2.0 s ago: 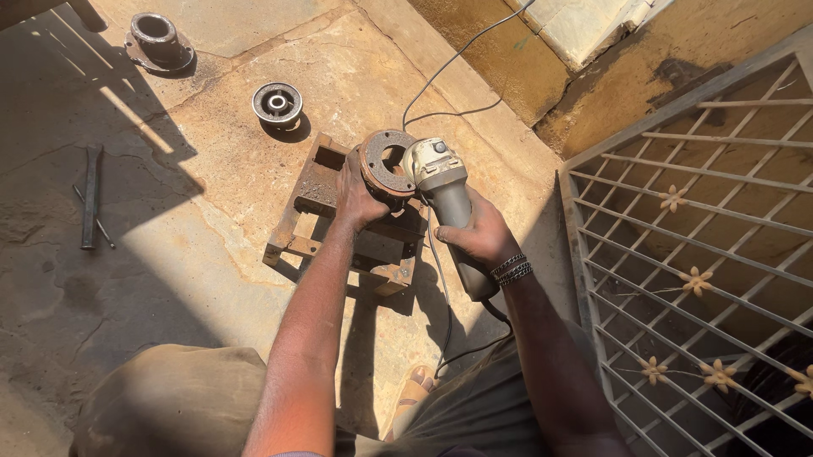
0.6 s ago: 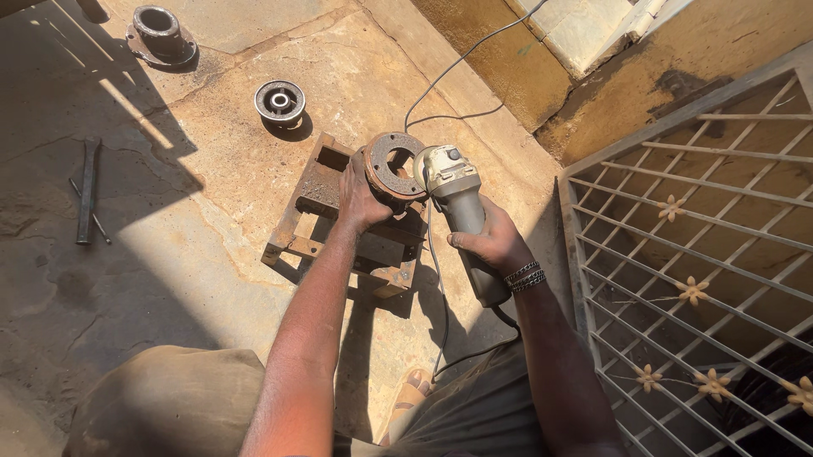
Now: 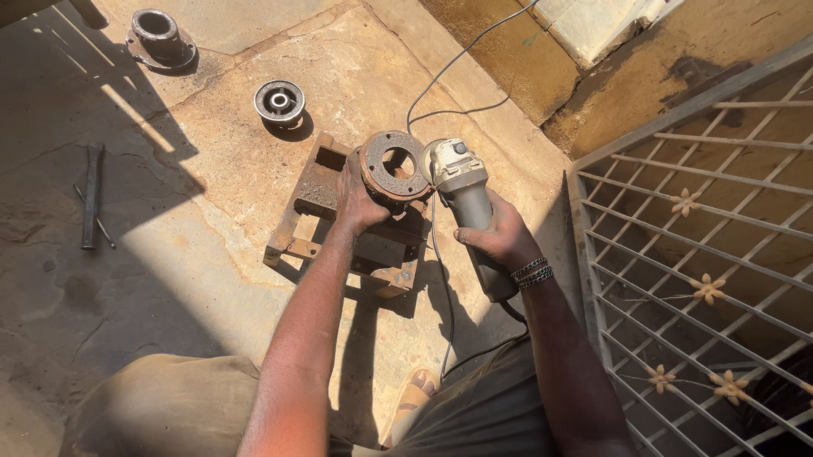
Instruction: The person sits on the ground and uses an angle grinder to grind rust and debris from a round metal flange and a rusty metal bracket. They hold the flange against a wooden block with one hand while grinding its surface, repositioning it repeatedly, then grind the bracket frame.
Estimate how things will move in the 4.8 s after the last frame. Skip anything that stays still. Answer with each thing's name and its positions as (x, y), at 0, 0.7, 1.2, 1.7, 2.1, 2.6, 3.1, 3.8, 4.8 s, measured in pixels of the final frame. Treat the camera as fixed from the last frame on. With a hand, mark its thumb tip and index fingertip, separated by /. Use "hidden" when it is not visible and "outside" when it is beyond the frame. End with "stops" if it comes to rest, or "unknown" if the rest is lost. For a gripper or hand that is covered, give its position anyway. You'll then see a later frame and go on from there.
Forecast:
grey corded angle grinder: (470, 206) (488, 195) (524, 174) (506, 155) (501, 167) (513, 194) (565, 242) (531, 236) (460, 224)
left hand: (409, 202)/(365, 139) (419, 197)/(377, 148) (397, 248)/(372, 204) (488, 237)/(451, 208) (512, 245)/(486, 226) (492, 300)/(488, 255) (522, 359)/(508, 281) (406, 210)/(373, 127) (406, 202)/(360, 141)
right hand: (455, 236)/(462, 193) (477, 211)/(476, 190) (522, 183)/(508, 173) (504, 161)/(495, 151) (492, 182)/(488, 167) (495, 209)/(493, 188) (542, 264)/(546, 235) (524, 251)/(517, 232) (444, 233)/(449, 226)

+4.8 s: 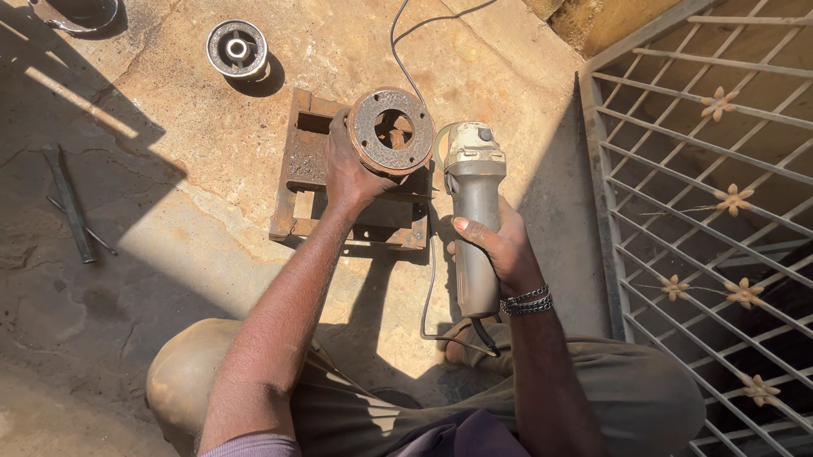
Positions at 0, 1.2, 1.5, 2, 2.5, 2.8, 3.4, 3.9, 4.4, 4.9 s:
grey corded angle grinder: (475, 206) (477, 182) (477, 199) (473, 172) (477, 172) (470, 135) (483, 178) (464, 116) (479, 134) (482, 199)
right hand: (461, 222)/(463, 205) (460, 196)/(464, 174) (462, 214)/(464, 196) (459, 188)/(462, 166) (462, 191)/(464, 167) (455, 157)/(458, 132) (471, 198)/(470, 176) (454, 146)/(455, 110) (470, 162)/(468, 127) (467, 216)/(468, 194)

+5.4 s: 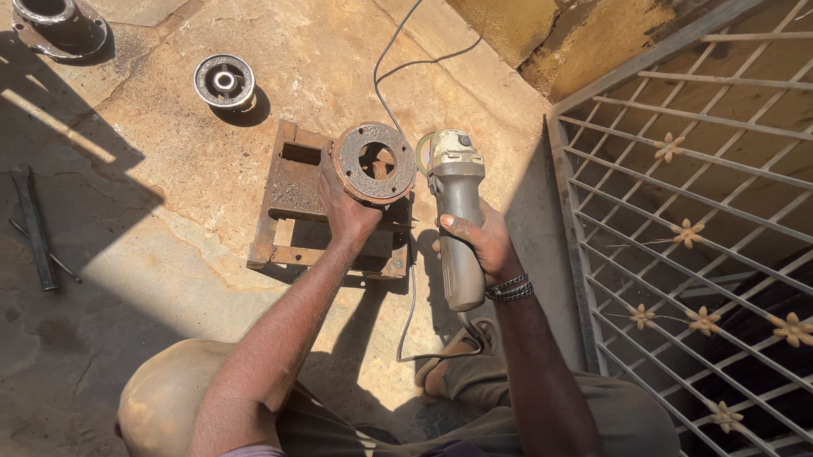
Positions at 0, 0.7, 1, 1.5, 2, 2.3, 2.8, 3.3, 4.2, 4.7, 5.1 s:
grey corded angle grinder: (457, 208) (484, 224) (476, 223) (454, 224) (446, 223) (445, 202) (438, 162) (451, 203) (452, 184) (424, 140) (440, 150)
left hand: (397, 192)/(327, 146) (373, 183)/(351, 122) (371, 189)/(344, 126) (359, 180)/(345, 132) (356, 182)/(342, 139) (354, 179)/(344, 141) (357, 173)/(348, 134) (355, 177)/(346, 134) (357, 174)/(348, 135) stops
right hand: (447, 218)/(447, 207) (475, 234)/(473, 223) (465, 235)/(461, 224) (444, 242)/(444, 222) (433, 244)/(436, 216) (430, 225)/(434, 192) (427, 191)/(430, 160) (440, 231)/(442, 195) (443, 213)/(441, 177) (421, 174)/(419, 135) (434, 186)/(433, 143)

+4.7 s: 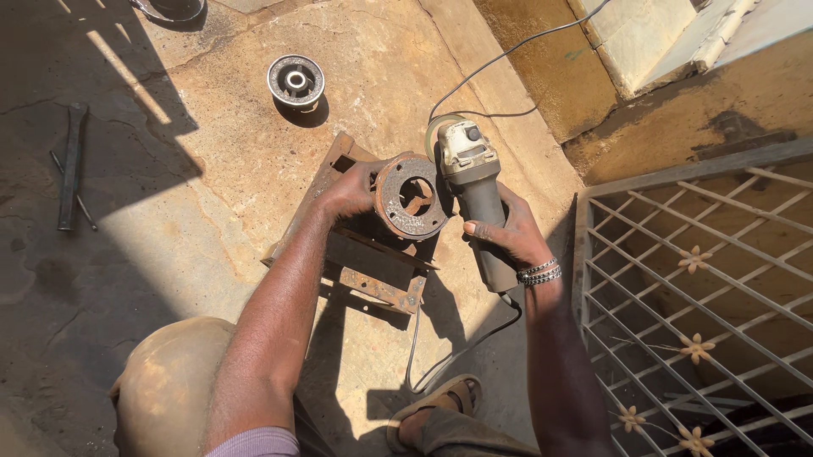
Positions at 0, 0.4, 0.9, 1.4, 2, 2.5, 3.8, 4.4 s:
grey corded angle grinder: (478, 197) (490, 210) (471, 178) (476, 171) (503, 268) (559, 346) (634, 379) (593, 344)
rusty round flange housing with four bolt holes: (410, 198) (411, 198) (413, 197) (411, 197) (410, 197) (394, 226) (399, 191) (401, 201)
left hand: (403, 204)/(403, 166) (402, 205)/(404, 164) (403, 203)/(405, 163) (401, 207)/(402, 165) (399, 204)/(399, 163) (390, 240)/(400, 179) (393, 186)/(381, 140) (398, 179)/(399, 143)
right hand: (467, 229)/(472, 190) (476, 243)/(483, 200) (469, 218)/(464, 168) (479, 210)/(470, 159) (497, 295)/(495, 260) (552, 373)/(542, 338) (622, 405)/(609, 365) (576, 368)/(573, 337)

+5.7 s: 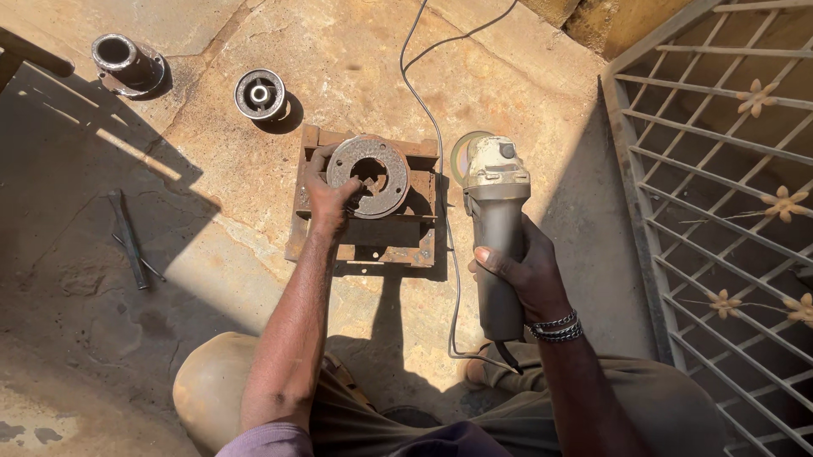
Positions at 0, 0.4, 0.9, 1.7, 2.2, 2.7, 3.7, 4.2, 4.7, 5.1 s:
grey corded angle grinder: (497, 225) (471, 245) (451, 249) (443, 236) (447, 218) (449, 223) (448, 224) (451, 220) (447, 175) (455, 213)
rusty round flange housing with four bolt holes: (367, 179) (382, 162) stops
left hand: (360, 182)/(342, 148) (378, 167)/(346, 135) (378, 169)/(346, 140) (382, 167)/(348, 140) (383, 165)/(351, 138) (382, 168)/(351, 138) (375, 168)/(342, 136) (374, 170)/(345, 136) stops
right hand: (480, 253)/(485, 223) (452, 270)/(461, 241) (432, 269)/(442, 245) (422, 251)/(436, 227) (425, 237)/(441, 208) (428, 242)/(443, 216) (427, 243)/(438, 216) (431, 241)/(441, 215) (429, 204)/(442, 167) (438, 239)/(448, 211)

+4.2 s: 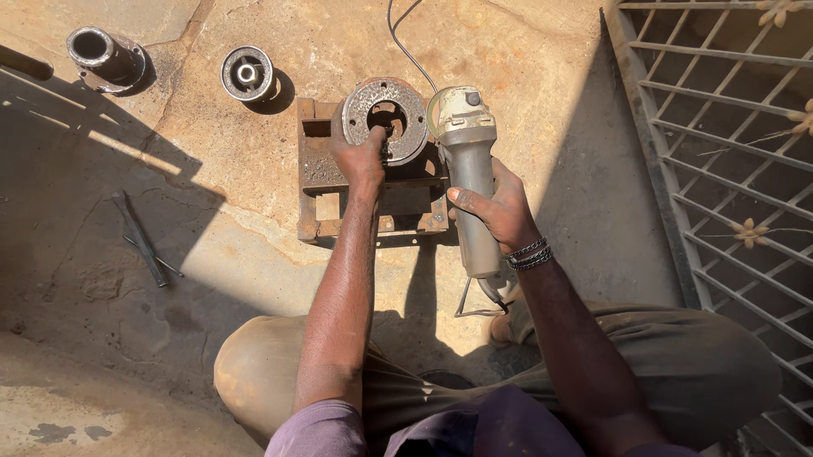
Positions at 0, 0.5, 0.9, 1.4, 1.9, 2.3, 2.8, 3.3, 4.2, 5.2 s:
grey corded angle grinder: (470, 170) (460, 123) (474, 161) (461, 138) (463, 203) (466, 160) (461, 113) (466, 106) (477, 112) (444, 80)
left hand: (381, 131)/(346, 100) (383, 128)/(348, 96) (385, 124)/(349, 94) (386, 123)/(349, 93) stops
right hand: (452, 193)/(459, 167) (446, 156)/(454, 116) (461, 189)/(466, 161) (444, 160)/(451, 135) (449, 224)/(456, 203) (450, 184)/(458, 161) (449, 148)/(454, 114) (459, 141)/(455, 102) (473, 144)/(468, 106) (445, 119)/(433, 67)

